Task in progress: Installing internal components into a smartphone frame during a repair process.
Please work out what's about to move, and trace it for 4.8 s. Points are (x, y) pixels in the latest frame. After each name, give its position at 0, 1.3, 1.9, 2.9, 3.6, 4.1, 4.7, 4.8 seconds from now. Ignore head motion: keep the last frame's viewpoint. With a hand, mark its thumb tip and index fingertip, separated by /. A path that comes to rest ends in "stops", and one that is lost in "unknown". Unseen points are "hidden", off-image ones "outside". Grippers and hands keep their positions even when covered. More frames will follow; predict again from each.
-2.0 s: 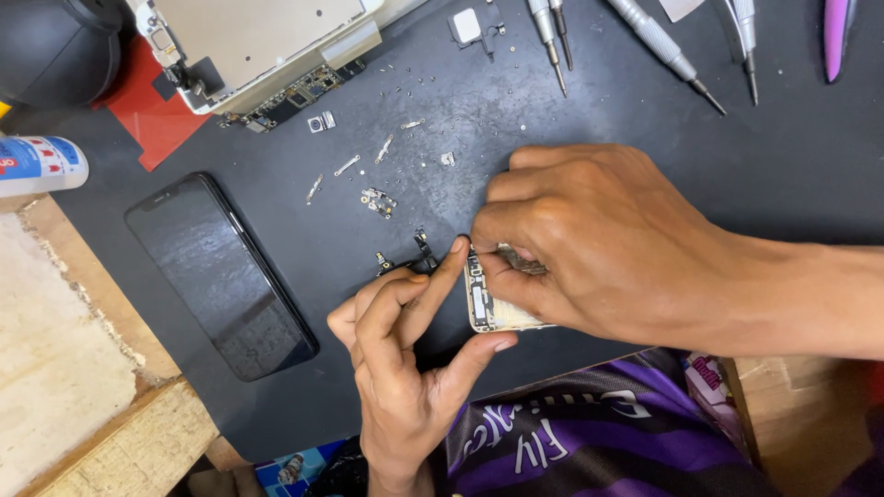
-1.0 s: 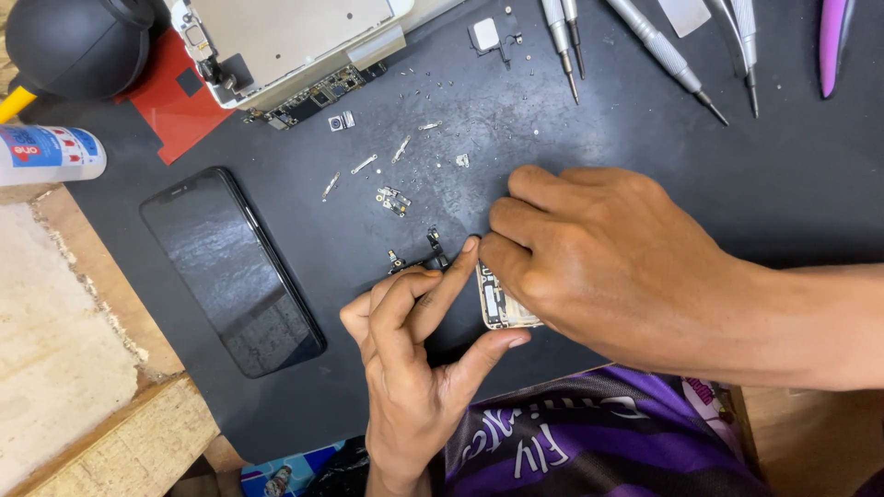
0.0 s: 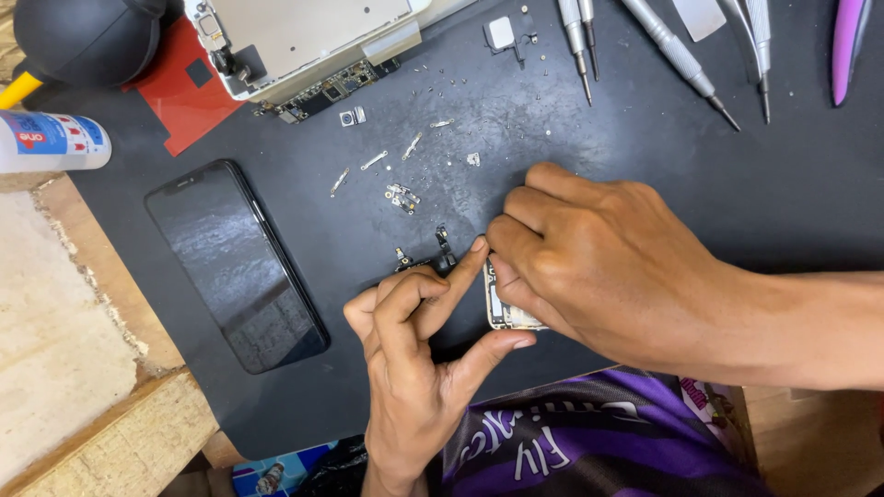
gold smartphone frame: (575, 280) (581, 277) (585, 277) (584, 271) (586, 269) (588, 265) stops
left hand: (521, 339)/(465, 255) (522, 339)/(456, 273) (528, 331)/(456, 273) (530, 322)/(458, 264) (535, 319)/(463, 258) (543, 322)/(453, 298) stops
right hand: (497, 250)/(532, 263) (492, 260)/(526, 276) (503, 263)/(535, 280) (501, 258)/(545, 285) (513, 248)/(547, 280) (518, 260)/(525, 253) (518, 251)/(522, 245) (525, 246)/(520, 245)

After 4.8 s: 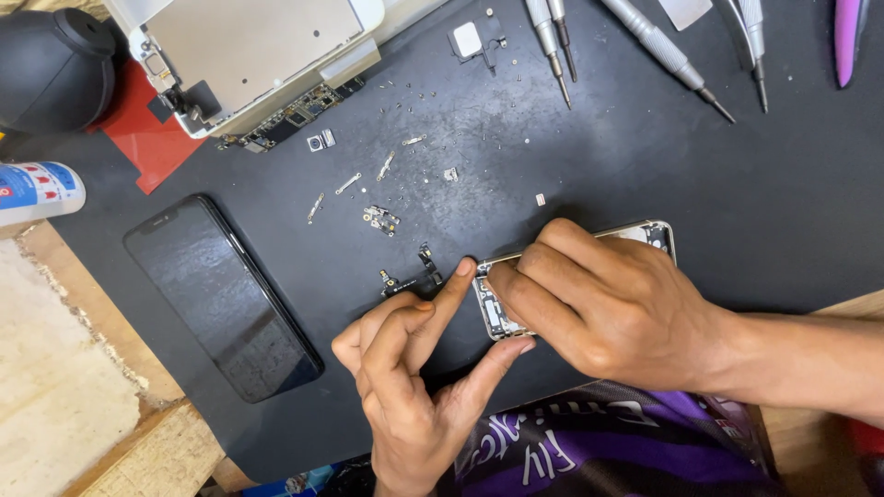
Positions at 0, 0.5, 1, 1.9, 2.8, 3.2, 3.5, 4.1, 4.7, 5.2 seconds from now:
left hand: (536, 344)/(431, 321) (528, 339)/(437, 318) (529, 340)/(437, 318) (528, 345)/(435, 316) (526, 340)/(443, 296) (525, 343)/(437, 306) (526, 343)/(436, 310) (527, 343)/(436, 308) (527, 343)/(436, 297) (527, 343)/(438, 292)
right hand: (503, 268)/(499, 265) (510, 265)/(503, 273) (492, 273)/(505, 271) (491, 279)/(498, 267) (487, 282)/(509, 282) (493, 275)/(514, 283) (495, 275)/(508, 283) (504, 270)/(503, 279) (502, 288)/(491, 279) (496, 290)/(493, 275)

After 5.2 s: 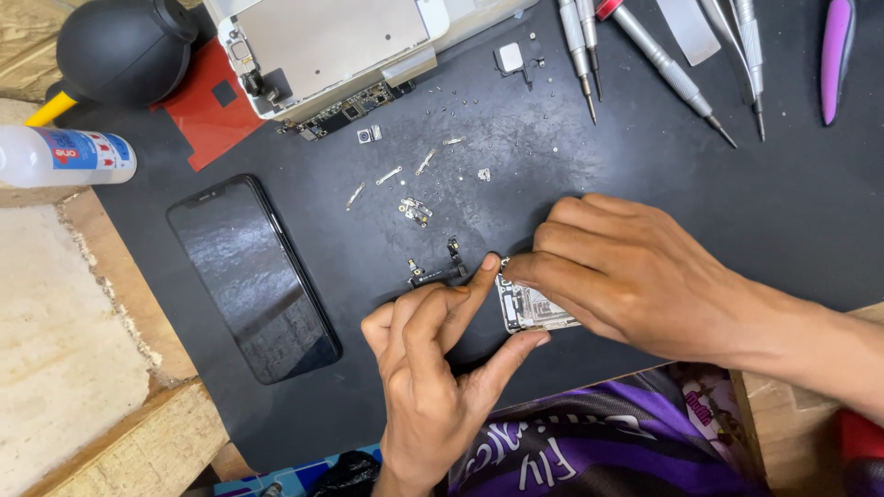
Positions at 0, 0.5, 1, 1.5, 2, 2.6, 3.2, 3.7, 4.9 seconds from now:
left hand: (546, 332)/(469, 277) (544, 335)/(464, 293) (545, 333)/(466, 284) (544, 336)/(465, 294) (544, 336)/(468, 284) (544, 336)/(466, 289) (539, 334)/(465, 290) (542, 335)/(470, 286) (544, 335)/(464, 295)
right hand: (519, 281)/(517, 268) (522, 263)/(519, 263) (524, 263)/(521, 265) (518, 270)/(520, 266) (513, 262)/(526, 261) (508, 274)/(525, 265) (516, 260)/(523, 263) (514, 268)/(523, 266) (512, 275)/(519, 259)

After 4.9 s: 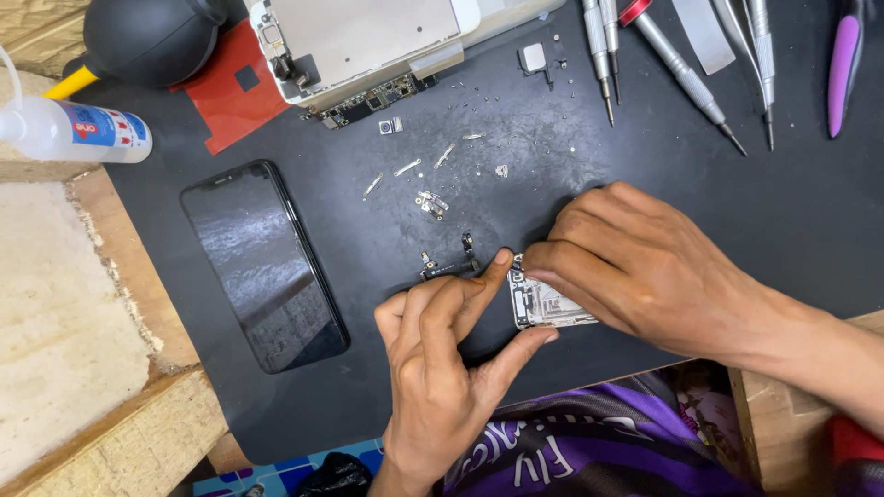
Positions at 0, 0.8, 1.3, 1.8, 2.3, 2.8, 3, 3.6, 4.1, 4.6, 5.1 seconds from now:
right hand: (527, 270)/(535, 255) (523, 263)/(546, 266) (539, 256)/(540, 260) (540, 258)/(539, 260) (530, 259)/(539, 259) (532, 278)/(533, 266) (526, 275)/(532, 264) (525, 265)/(532, 261) (529, 276)/(541, 265) (528, 260)/(552, 266) (525, 260)/(538, 261)

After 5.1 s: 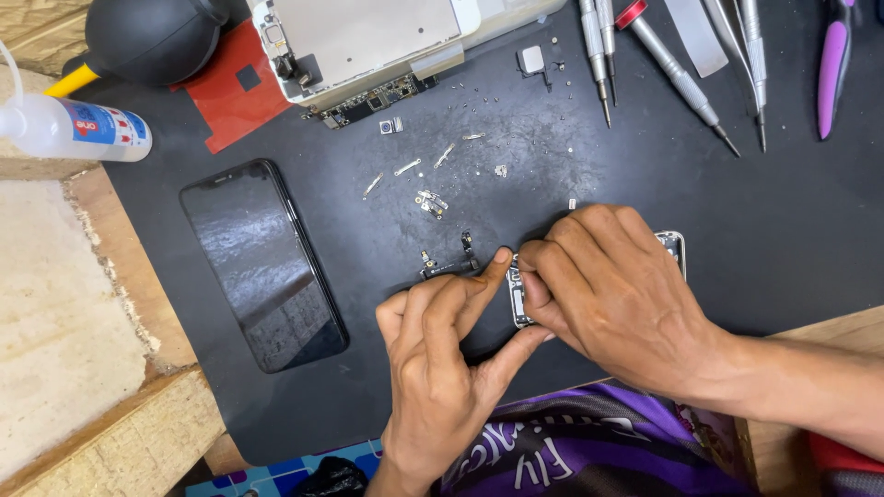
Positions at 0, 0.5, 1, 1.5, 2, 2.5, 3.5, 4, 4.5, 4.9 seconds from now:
gold smartphone frame: (598, 279) (599, 278) (599, 278) (599, 277) (600, 277) (605, 270) (608, 268) stops
right hand: (523, 258)/(535, 259) (526, 279)/(536, 274) (535, 281)/(522, 268) (531, 265)/(521, 262) (527, 278)/(535, 263) (528, 262)/(542, 258) (536, 253)/(551, 267) (540, 259)/(551, 268) (538, 259)/(561, 269) (540, 250)/(559, 263)

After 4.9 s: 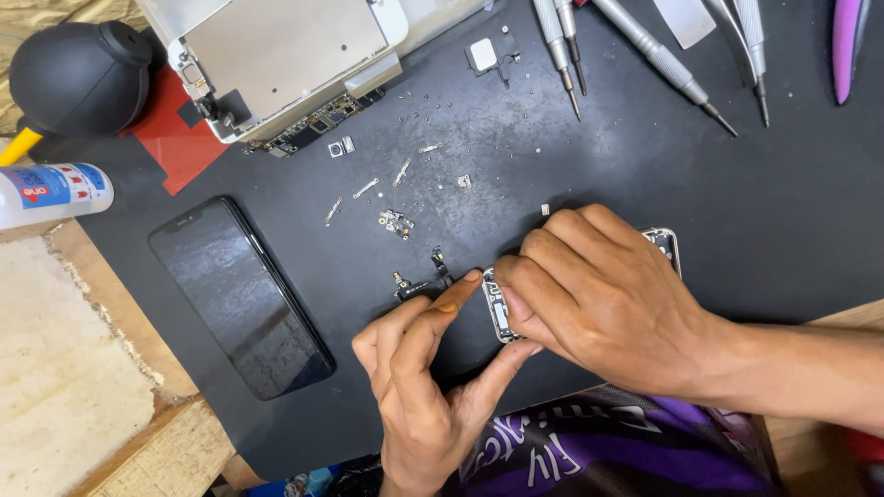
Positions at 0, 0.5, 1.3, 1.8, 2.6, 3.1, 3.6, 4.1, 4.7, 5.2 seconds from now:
gold smartphone frame: (583, 286) (581, 285) (581, 285) (575, 290) (582, 298) (569, 305) (539, 339) (539, 366) (512, 389) (518, 391)
left hand: (534, 340)/(452, 320) (539, 339)/(452, 320) (539, 339)/(452, 319) (533, 343)/(460, 311) (542, 343)/(498, 302) (521, 343)/(476, 308) (515, 385)/(454, 329) (483, 358)/(448, 322) (446, 353)/(441, 332) (447, 347)/(443, 336)
right hand: (504, 269)/(527, 280) (504, 274)/(516, 276) (507, 293)/(516, 288) (519, 292)/(518, 273) (583, 341)/(570, 250) (566, 357)/(565, 253) (512, 383)/(549, 284) (533, 417)/(515, 292) (495, 299)/(475, 273) (487, 304)/(475, 294)

